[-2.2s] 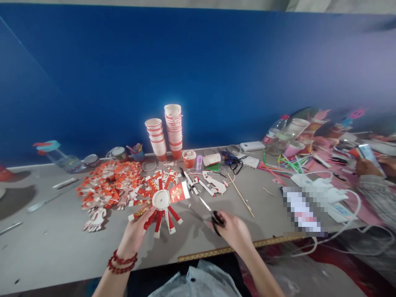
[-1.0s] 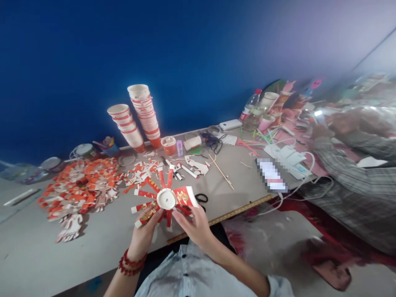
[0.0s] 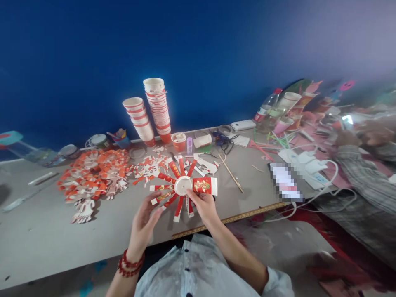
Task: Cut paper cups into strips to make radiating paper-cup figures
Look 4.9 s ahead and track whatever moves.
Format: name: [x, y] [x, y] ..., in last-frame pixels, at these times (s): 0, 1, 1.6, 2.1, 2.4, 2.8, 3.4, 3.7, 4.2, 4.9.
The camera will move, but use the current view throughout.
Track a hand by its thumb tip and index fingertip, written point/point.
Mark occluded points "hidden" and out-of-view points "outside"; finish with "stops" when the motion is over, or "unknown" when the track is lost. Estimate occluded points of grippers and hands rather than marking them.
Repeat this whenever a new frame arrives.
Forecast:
red-and-white paper cup cut into radiating strips: [183, 186] [169, 200] [170, 196] [170, 196] [157, 197] [163, 195] [167, 196] stops
left hand: [162, 208]/[160, 194] [170, 209]/[171, 200] [170, 208]/[170, 200] [169, 208]/[169, 203] [155, 206]/[155, 203] [163, 205]/[162, 201] [145, 221]/[146, 207] [162, 209]/[166, 191] [183, 212]/[179, 188] [181, 208]/[180, 187]
right hand: [188, 189]/[186, 190] [179, 199]/[170, 197] [180, 202]/[178, 196] [176, 202]/[174, 198] [188, 203]/[183, 198] [187, 196]/[187, 187] [206, 194]/[195, 189] [203, 191]/[194, 187] stops

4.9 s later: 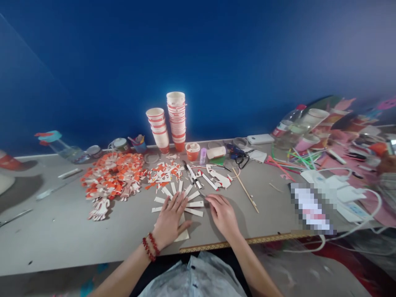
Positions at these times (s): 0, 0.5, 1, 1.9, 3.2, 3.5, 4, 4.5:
left hand: [191, 220]/[190, 197] [159, 214]/[163, 206] [159, 216]/[160, 208] [163, 202]/[166, 202] [162, 198]/[163, 201] [161, 198]/[165, 201] [159, 199]/[161, 197] [157, 199]/[156, 198]
right hand: [215, 205]/[204, 200] [207, 204]/[203, 199] [197, 199]/[194, 195] [202, 195]/[201, 192] [203, 198]/[202, 191] [205, 199]/[206, 192] [201, 191]/[197, 189] [214, 202]/[211, 200]

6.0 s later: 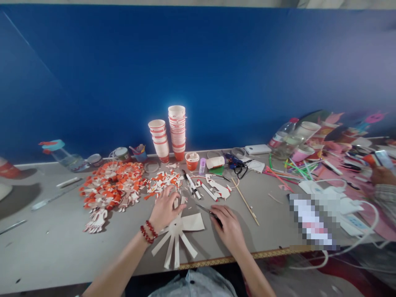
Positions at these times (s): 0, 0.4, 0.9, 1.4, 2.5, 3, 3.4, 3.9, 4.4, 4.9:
red-and-white paper cup cut into radiating strips: [176, 225] [175, 228] [173, 233] [182, 228] [188, 232] [179, 215] [174, 234] [177, 227] [183, 228] [187, 225]
thin wooden stick: [245, 201] [245, 201] [245, 201] [245, 201] [245, 201] [245, 201] [245, 201] [246, 200] [202, 206] [196, 202]
left hand: [183, 204]/[180, 201] [186, 208]/[181, 207] [184, 208]/[182, 210] [179, 201]/[177, 204] [185, 204]/[185, 208] [175, 201]/[176, 194] [165, 199]/[166, 203] [170, 197]/[169, 203] [186, 199]/[184, 205] [185, 199]/[187, 198]
right hand: [215, 216]/[210, 212] [215, 216]/[209, 212] [215, 216]/[209, 212] [212, 217]/[202, 202] [188, 203]/[185, 198] [186, 200]/[183, 202] [213, 190]/[210, 189] [245, 194]/[245, 197] [200, 203]/[201, 207] [193, 201]/[189, 200]

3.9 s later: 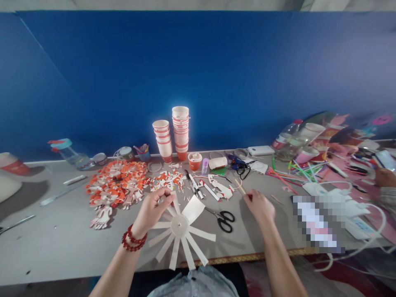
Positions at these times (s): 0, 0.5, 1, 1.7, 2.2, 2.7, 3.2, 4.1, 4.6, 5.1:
red-and-white paper cup cut into radiating strips: [180, 225] [186, 226] [189, 224] [189, 220] [188, 216] [184, 221] [175, 223] [175, 217] [179, 213] [179, 213]
thin wooden stick: [249, 200] [205, 205] [199, 201] [199, 201] [200, 197] [198, 197] [204, 199] [244, 203] [246, 208] [246, 208]
slim white pen with black tip: [192, 183] [192, 183] [192, 183] [192, 183] [192, 183] [192, 183] [192, 183] [192, 183] [190, 182] [189, 194]
left hand: [173, 195]/[172, 201] [189, 199]/[187, 204] [188, 199]/[189, 198] [187, 195]/[187, 199] [188, 194]/[187, 195] [185, 193]/[186, 194] [191, 200]/[192, 202] [190, 235]/[197, 214] [186, 221]/[193, 214] [172, 203]/[175, 188]
right hand: [248, 195]/[248, 198] [203, 202]/[204, 206] [195, 201]/[191, 200] [196, 199]/[193, 200] [198, 196]/[193, 197] [197, 196]/[191, 197] [203, 198]/[200, 199] [237, 196]/[234, 195] [189, 183]/[189, 180] [189, 194]/[183, 197]

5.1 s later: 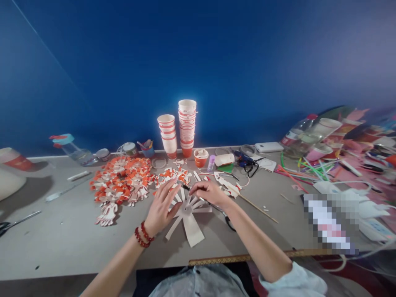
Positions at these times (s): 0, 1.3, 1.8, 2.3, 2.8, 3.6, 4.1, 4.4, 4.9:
slim white pen with black tip: [197, 193] [207, 222] [198, 216] stops
left hand: [179, 201]/[182, 186] [181, 232]/[189, 226] [184, 232]/[191, 219] [184, 233]/[190, 218] [184, 233]/[191, 220] [189, 233]/[193, 216] [184, 233]/[191, 220] [182, 234]/[189, 221] [178, 235]/[189, 221]
right hand: [196, 192]/[190, 195] [195, 211]/[187, 209] [192, 214]/[187, 209] [193, 213]/[189, 213] [194, 212]/[189, 209] stops

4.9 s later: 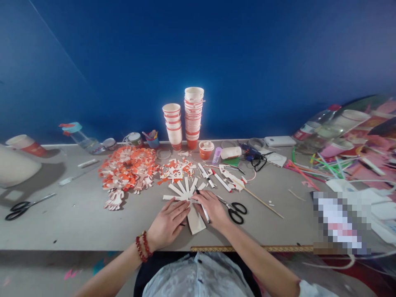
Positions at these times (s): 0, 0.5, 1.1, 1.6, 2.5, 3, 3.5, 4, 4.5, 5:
slim white pen with black tip: [203, 207] [204, 207] [200, 195] stops
right hand: [197, 203]/[191, 200] [198, 202]/[191, 196] [188, 194]/[186, 192] [189, 195]/[189, 195] [192, 194]/[192, 199] stops

